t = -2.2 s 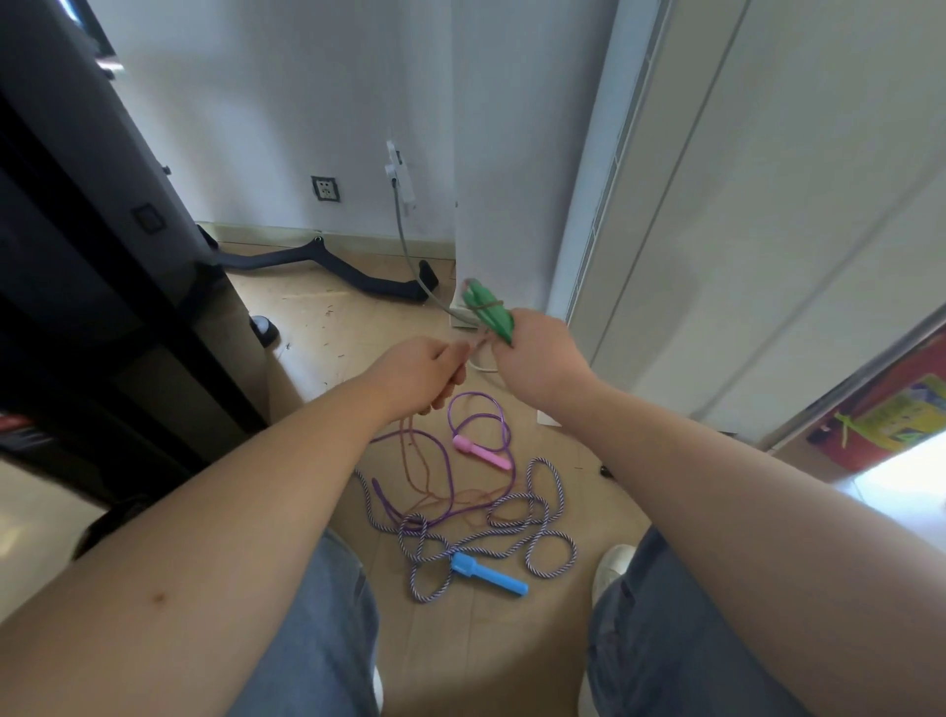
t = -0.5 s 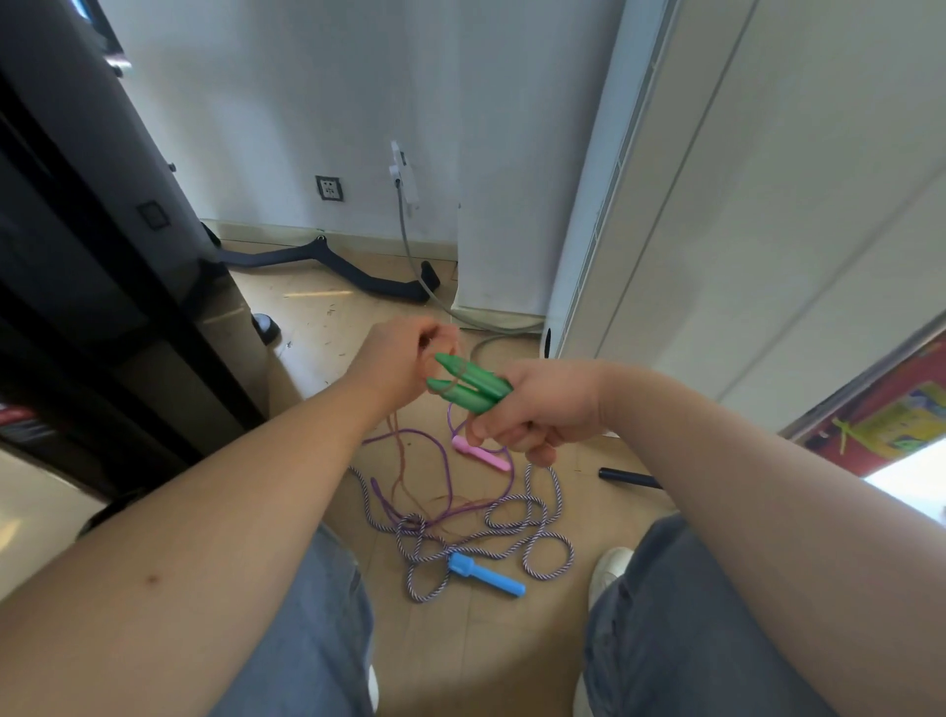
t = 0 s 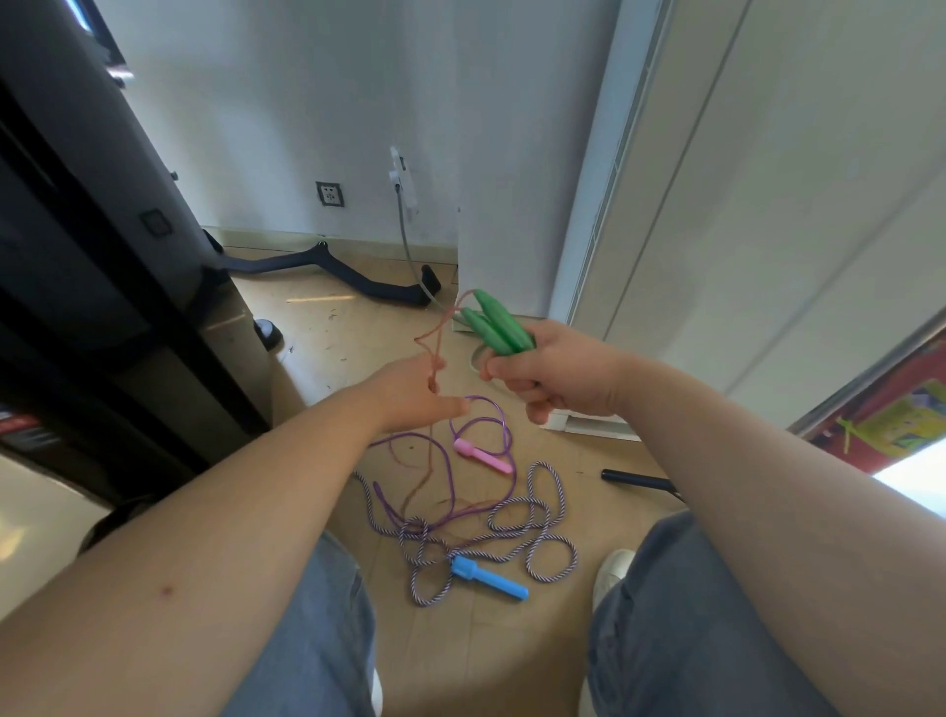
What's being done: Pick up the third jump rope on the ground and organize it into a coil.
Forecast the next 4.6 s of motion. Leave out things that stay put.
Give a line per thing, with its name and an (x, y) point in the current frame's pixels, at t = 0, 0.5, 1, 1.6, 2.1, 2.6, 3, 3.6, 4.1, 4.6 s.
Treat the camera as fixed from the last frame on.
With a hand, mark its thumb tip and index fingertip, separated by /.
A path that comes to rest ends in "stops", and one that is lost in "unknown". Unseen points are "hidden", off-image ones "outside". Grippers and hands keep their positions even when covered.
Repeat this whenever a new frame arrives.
orange jump rope with green handles: (498, 327) (504, 349) (475, 335) (494, 400) (434, 407) (490, 333) (458, 403) (502, 321) (450, 431) (493, 324)
left hand: (469, 402)/(448, 367) (464, 381)/(416, 321) (472, 362)/(479, 367) (485, 405)/(466, 418) (468, 349)/(428, 379) (491, 351)/(468, 395) (490, 368)/(435, 391) (464, 359)/(449, 405) (469, 361)/(431, 397) (461, 359)/(462, 391)
right hand: (490, 375)/(488, 373) (508, 382)/(524, 385) (464, 385)/(464, 384) (525, 403)/(518, 408) (452, 413)/(451, 401) (518, 354)/(515, 356) (488, 407)/(487, 408) (506, 349)/(515, 365) (475, 431)/(480, 435) (502, 348)/(506, 361)

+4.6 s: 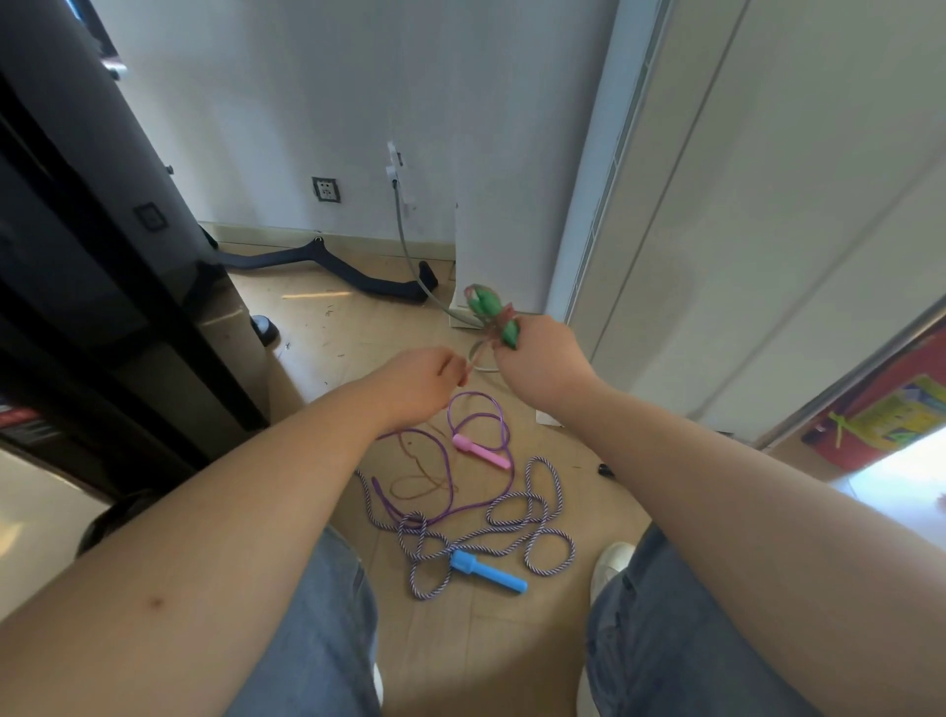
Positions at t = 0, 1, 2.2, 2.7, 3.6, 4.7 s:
orange jump rope with green handles: (495, 318) (492, 323) (511, 329) (461, 402) (459, 417) (455, 422)
left hand: (463, 352)/(465, 384) (468, 353)/(453, 400) (473, 353)/(473, 387) (473, 347)/(429, 386) (481, 351)/(447, 389) (470, 364)/(428, 393)
right hand: (504, 341)/(508, 355) (504, 347)/(509, 363) (529, 354)/(530, 359) (482, 410)/(488, 410) (481, 419)/(497, 418) (478, 429)/(484, 429)

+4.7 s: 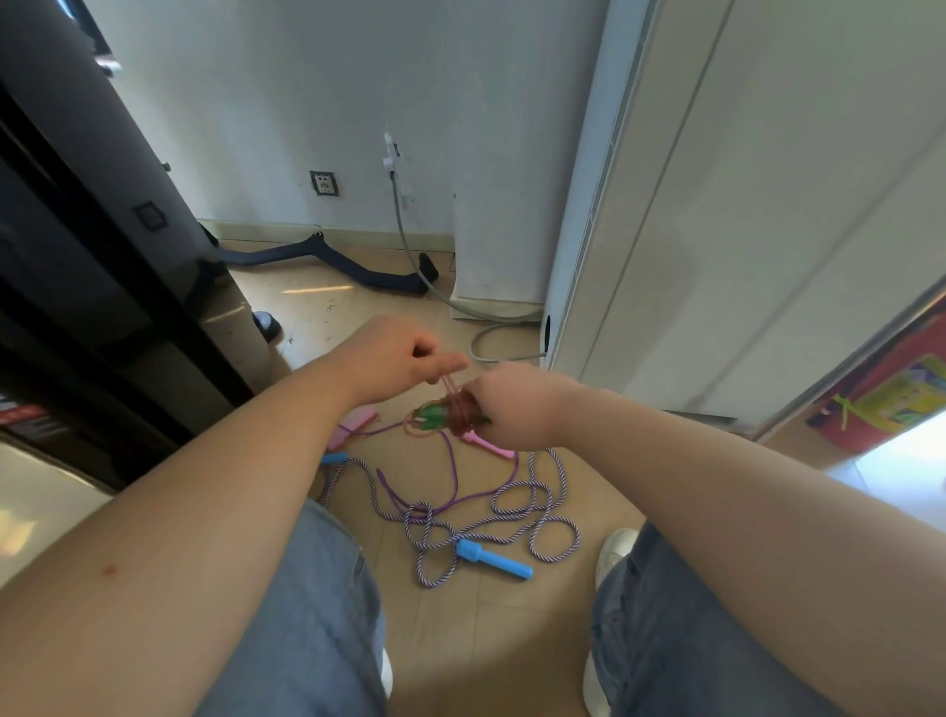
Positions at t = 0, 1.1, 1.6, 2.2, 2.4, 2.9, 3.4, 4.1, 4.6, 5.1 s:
orange jump rope with green handles: (455, 411) (469, 348) (480, 364) (476, 368) (468, 367) (463, 359) (466, 368) (470, 373) (468, 374) (483, 381)
left hand: (468, 353)/(428, 382) (451, 319)/(451, 322) (463, 332)/(471, 304) (464, 323)/(466, 313) (453, 321)/(463, 329) (450, 322)/(453, 325) (452, 317)/(458, 334) (451, 329)/(463, 329) (450, 336)/(462, 322) (462, 331)/(477, 340)
right hand: (479, 417)/(484, 417) (467, 381)/(487, 334) (469, 331)/(457, 307) (471, 319)/(458, 305) (470, 320)/(459, 310) (470, 320)/(459, 312) (477, 326)/(464, 331) (478, 330)/(470, 329) (477, 331)/(479, 329) (466, 338)/(463, 320)

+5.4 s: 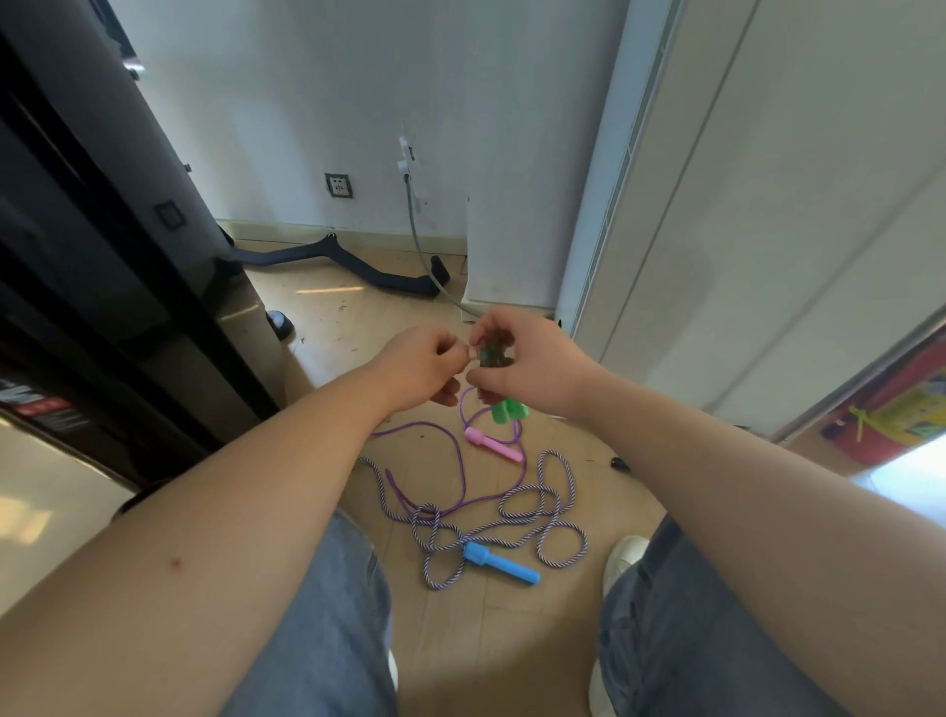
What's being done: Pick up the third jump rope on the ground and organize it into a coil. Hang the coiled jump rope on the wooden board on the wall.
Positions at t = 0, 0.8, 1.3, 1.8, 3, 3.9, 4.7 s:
orange jump rope with green handles: (498, 378) (488, 388) (464, 400) (492, 388) (475, 333) outside outside
left hand: (463, 343)/(468, 361) (453, 322)/(447, 322) (454, 311)/(461, 312) (481, 344)/(485, 331) (475, 285)/(482, 297) (446, 31)/(455, 45) outside
right hand: (476, 375)/(473, 347) (442, 394)/(459, 351) (444, 352)/(468, 359) (477, 346)/(484, 338) (504, 288)/(508, 286) (454, 43)/(463, 40) outside

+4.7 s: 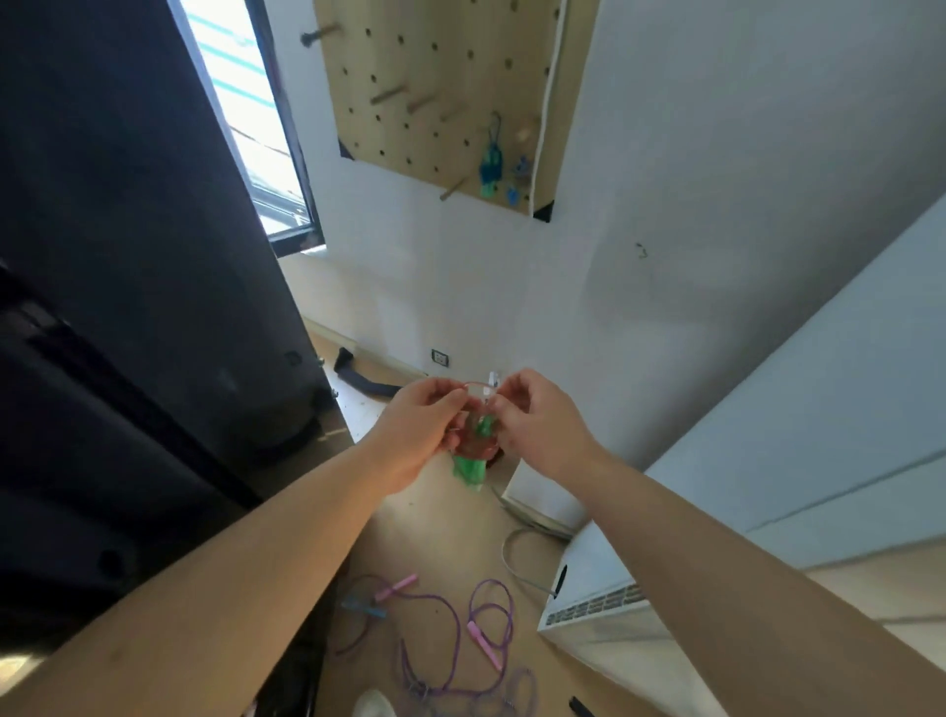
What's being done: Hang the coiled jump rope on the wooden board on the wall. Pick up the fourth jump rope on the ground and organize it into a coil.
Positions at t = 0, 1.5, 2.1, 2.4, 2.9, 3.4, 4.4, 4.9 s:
orange jump rope with green handles: (476, 441) (442, 167) (447, 155) (453, 155) (462, 151) (461, 152) (461, 152) hidden
left hand: (464, 395)/(472, 395) (434, 124)/(439, 119) (439, 121)/(447, 120) (451, 114)/(458, 113) (442, 122)/(442, 118) (405, 159)/(403, 152) (480, 461)/(480, 423) (493, 673)/(491, 616)
right hand: (493, 395)/(499, 399) (450, 127)/(451, 135) (455, 114)/(452, 118) (464, 112)/(462, 117) (448, 138)/(463, 117) (429, 180)/(452, 155) (512, 486)/(541, 450) (518, 679)/(536, 642)

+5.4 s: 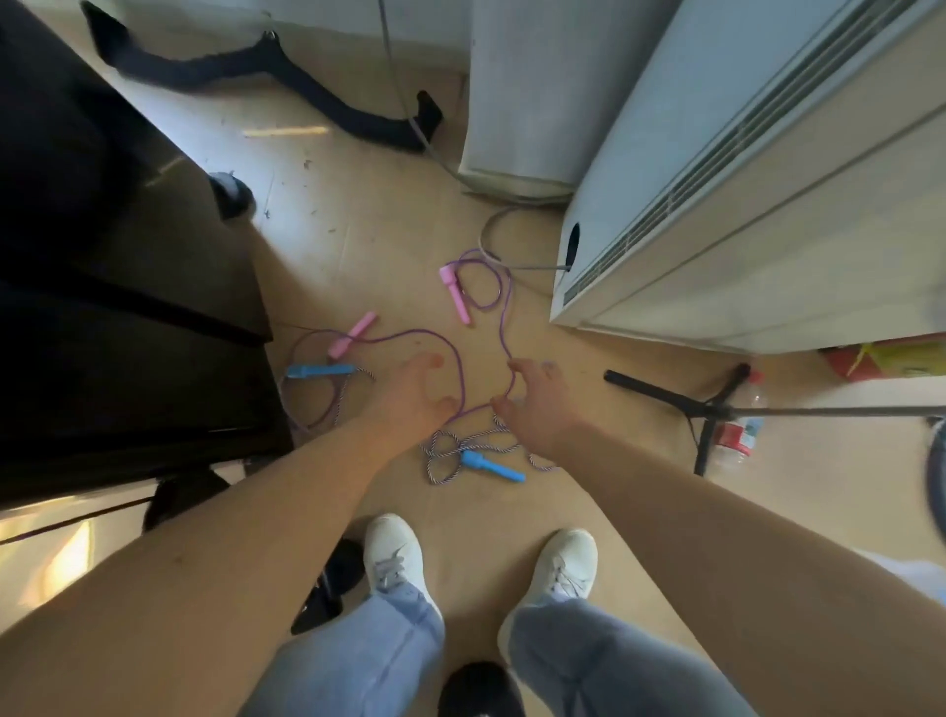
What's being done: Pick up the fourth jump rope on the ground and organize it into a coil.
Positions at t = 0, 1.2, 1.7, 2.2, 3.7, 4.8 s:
striped jump rope with blue handles: (473, 446) (473, 446) (474, 438) (484, 423) outside (514, 649)
left hand: (451, 401)/(438, 361) (471, 406)/(475, 391) (418, 438)/(427, 427) (460, 430)/(456, 432) (516, 513)/(523, 514) (456, 437)/(481, 428)
right hand: (490, 399)/(508, 364) (464, 452)/(478, 408) (482, 481)/(480, 435) (488, 422)/(500, 420) (515, 576)/(510, 553) (503, 487)/(491, 473)

